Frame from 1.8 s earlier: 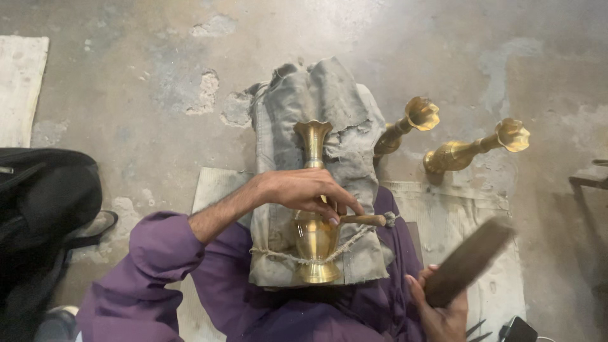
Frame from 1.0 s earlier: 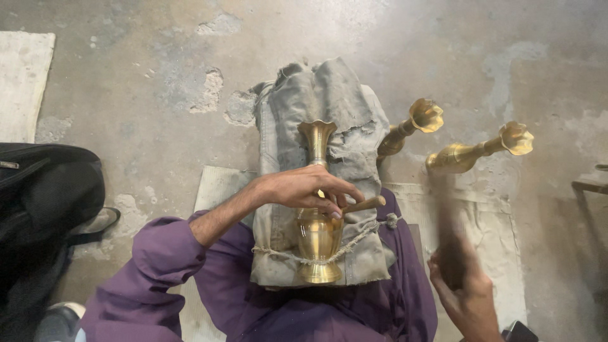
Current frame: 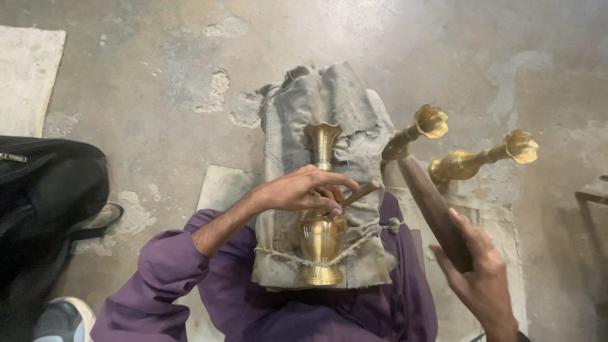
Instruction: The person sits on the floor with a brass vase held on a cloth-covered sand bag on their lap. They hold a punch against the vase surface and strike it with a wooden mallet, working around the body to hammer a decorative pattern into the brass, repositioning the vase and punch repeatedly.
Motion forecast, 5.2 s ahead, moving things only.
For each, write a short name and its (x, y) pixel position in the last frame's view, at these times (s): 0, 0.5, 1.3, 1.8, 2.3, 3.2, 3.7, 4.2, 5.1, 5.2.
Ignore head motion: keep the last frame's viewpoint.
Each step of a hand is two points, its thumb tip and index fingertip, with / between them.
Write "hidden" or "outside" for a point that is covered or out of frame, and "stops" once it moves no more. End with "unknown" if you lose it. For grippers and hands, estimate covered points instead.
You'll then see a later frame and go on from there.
small metal punch: (360, 194) (360, 194) (351, 185) (339, 173) (356, 185) (359, 191) (352, 186) (351, 183) (344, 179) (342, 178)
flat wooden mallet stick: (440, 219) (442, 221) (442, 199) (438, 204) (431, 203) (435, 204) (434, 197) (445, 180) (433, 182) (437, 181)
left hand: (341, 211)/(360, 191) (338, 210)/(358, 189) (337, 206)/(349, 179) (332, 201)/(339, 168) (339, 208)/(357, 181) (339, 210)/(359, 186) (335, 206)/(352, 179) (337, 206)/(351, 178) (335, 205)/(342, 176) (335, 205)/(341, 175)
right hand: (434, 251)/(456, 214) (443, 240)/(459, 204) (439, 228)/(455, 189) (434, 237)/(451, 202) (428, 235)/(443, 197) (448, 229)/(449, 191) (446, 224)/(446, 183) (451, 213)/(458, 167) (443, 202)/(437, 159) (445, 203)/(435, 160)

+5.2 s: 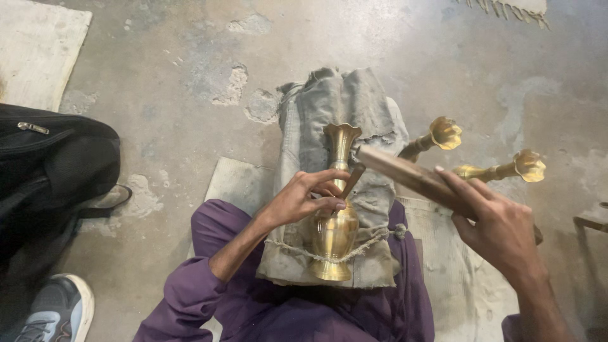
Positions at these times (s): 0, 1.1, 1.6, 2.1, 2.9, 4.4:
small metal punch: (352, 181) (345, 181) (344, 179) (340, 179) (334, 185) (334, 190)
flat wooden mallet stick: (445, 192) (441, 179) (438, 174) (438, 170) (428, 144) (424, 166)
left hand: (343, 206)/(352, 178) (339, 206)/(341, 176) (341, 204)/(340, 175) (337, 204)/(336, 175) (334, 207)/(332, 179) (336, 210)/(332, 182)
right hand: (450, 214)/(444, 172) (446, 201)/(431, 159) (436, 202)/(423, 157) (442, 182)/(420, 152) (440, 184)/(430, 135) (440, 183)/(411, 154)

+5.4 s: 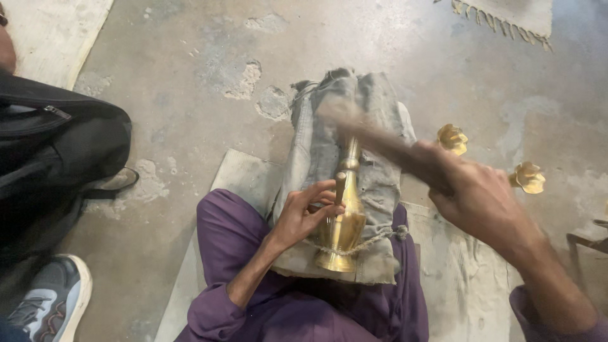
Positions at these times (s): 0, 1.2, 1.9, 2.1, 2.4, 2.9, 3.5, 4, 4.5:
small metal punch: (339, 193) (339, 195) (341, 199) (341, 196) (343, 198) (347, 205) (350, 217) (273, 200) (296, 204)
flat wooden mallet stick: (418, 162) (427, 177) (430, 158) (419, 180) (422, 167) (432, 198) (444, 219) (380, 243) (328, 258)
left hand: (339, 210)/(338, 183) (337, 211)/(338, 185) (339, 215)/(341, 187) (339, 215)/(342, 188) (339, 215)/(344, 188) (337, 219)/(347, 198) (337, 225)/(351, 209) (291, 208)/(274, 191) (314, 214)/(296, 197)
right hand: (436, 181)/(424, 147) (445, 185)/(418, 162) (434, 189)/(427, 154) (435, 189)/(421, 165) (437, 184)/(429, 159) (444, 202)/(431, 182) (439, 223)/(442, 200) (363, 273)/(373, 251) (346, 275)/(350, 251)

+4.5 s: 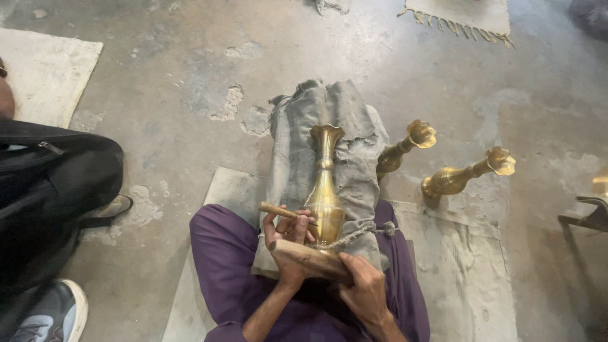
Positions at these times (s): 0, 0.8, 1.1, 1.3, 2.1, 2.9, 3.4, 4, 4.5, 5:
small metal punch: (286, 213) (327, 174) (361, 189) (366, 204) (368, 223) (366, 226) (365, 222) (365, 219) (362, 205) (365, 215)
flat wooden mallet stick: (323, 263) (436, 257) (418, 226) (438, 251) (411, 254) (415, 266) (415, 264) (451, 265) (457, 249) (444, 250)
left hand: (304, 221)/(285, 206) (324, 196)/(326, 166) (344, 209)/(363, 183) (343, 216)/(366, 199) (345, 225)/(370, 218) (343, 228)/(368, 220) (345, 225)/(370, 217) (342, 222)/(368, 211) (341, 217)/(365, 200) (341, 223)/(366, 211)
right hand: (343, 279)/(343, 254) (371, 255)/(386, 252) (386, 264)/(394, 254) (387, 274)/(400, 266) (386, 278)/(401, 272) (414, 281)/(427, 269) (417, 279)/(429, 265) (423, 272)/(433, 261) (423, 271)/(439, 255) (423, 269)/(449, 246)

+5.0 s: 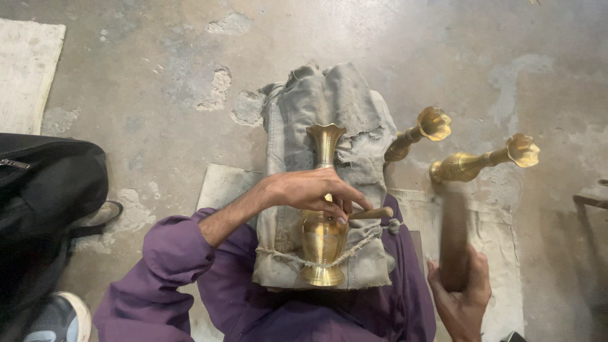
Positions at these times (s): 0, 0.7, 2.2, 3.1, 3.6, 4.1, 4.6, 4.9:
small metal punch: (370, 214) (365, 215) (358, 196) (349, 187) (342, 183) (339, 178) (309, 177) (307, 178)
flat wooden mallet stick: (454, 245) (427, 244) (431, 216) (438, 194) (457, 154) (440, 150) (432, 167) (411, 148)
left hand: (344, 222)/(371, 208) (344, 222)/(369, 209) (339, 210)/(359, 187) (334, 209)/(347, 179) (333, 207)/(341, 177) (332, 206)/(336, 175) (317, 197)/(308, 173) (317, 197)/(308, 176)
right hand: (431, 264)/(459, 242) (435, 261)/(450, 241) (442, 237)/(455, 204) (447, 210)/(452, 168) (447, 200)/(455, 158) (440, 191)/(438, 149) (435, 189)/(425, 150) (419, 160)/(395, 131)

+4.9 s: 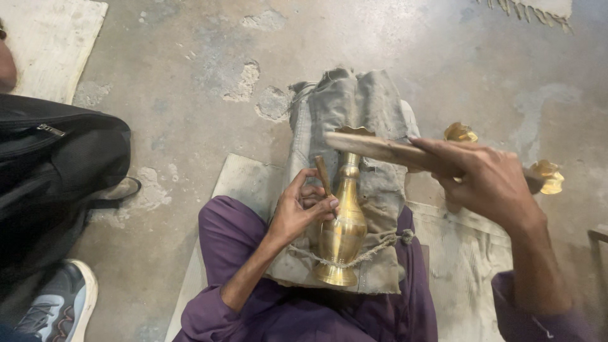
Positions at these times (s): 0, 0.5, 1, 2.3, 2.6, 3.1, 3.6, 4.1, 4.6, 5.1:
small metal punch: (325, 179) (328, 177) (329, 176) (323, 178) (326, 176) (325, 176) (329, 175) (333, 175) (337, 177) (340, 176)
flat wooden mallet stick: (432, 161) (413, 119) (413, 117) (414, 123) (421, 123) (428, 133) (438, 139) (438, 125) (443, 146) (437, 129)
left hand: (333, 199)/(325, 177) (335, 199)/(327, 175) (334, 199)/(329, 174) (338, 196)/(324, 175) (339, 194)/(328, 174) (339, 195)/(327, 174) (341, 196)/(328, 171) (343, 196)/(332, 168) (346, 197)/(337, 168) (348, 200)/(337, 168)
right hand: (439, 174)/(419, 142) (431, 142)/(402, 113) (427, 139)/(399, 112) (416, 136)/(379, 108) (432, 135)/(390, 101) (434, 137)/(388, 111) (439, 141)/(402, 115) (433, 151)/(418, 103) (444, 157)/(416, 118) (455, 156)/(427, 125)

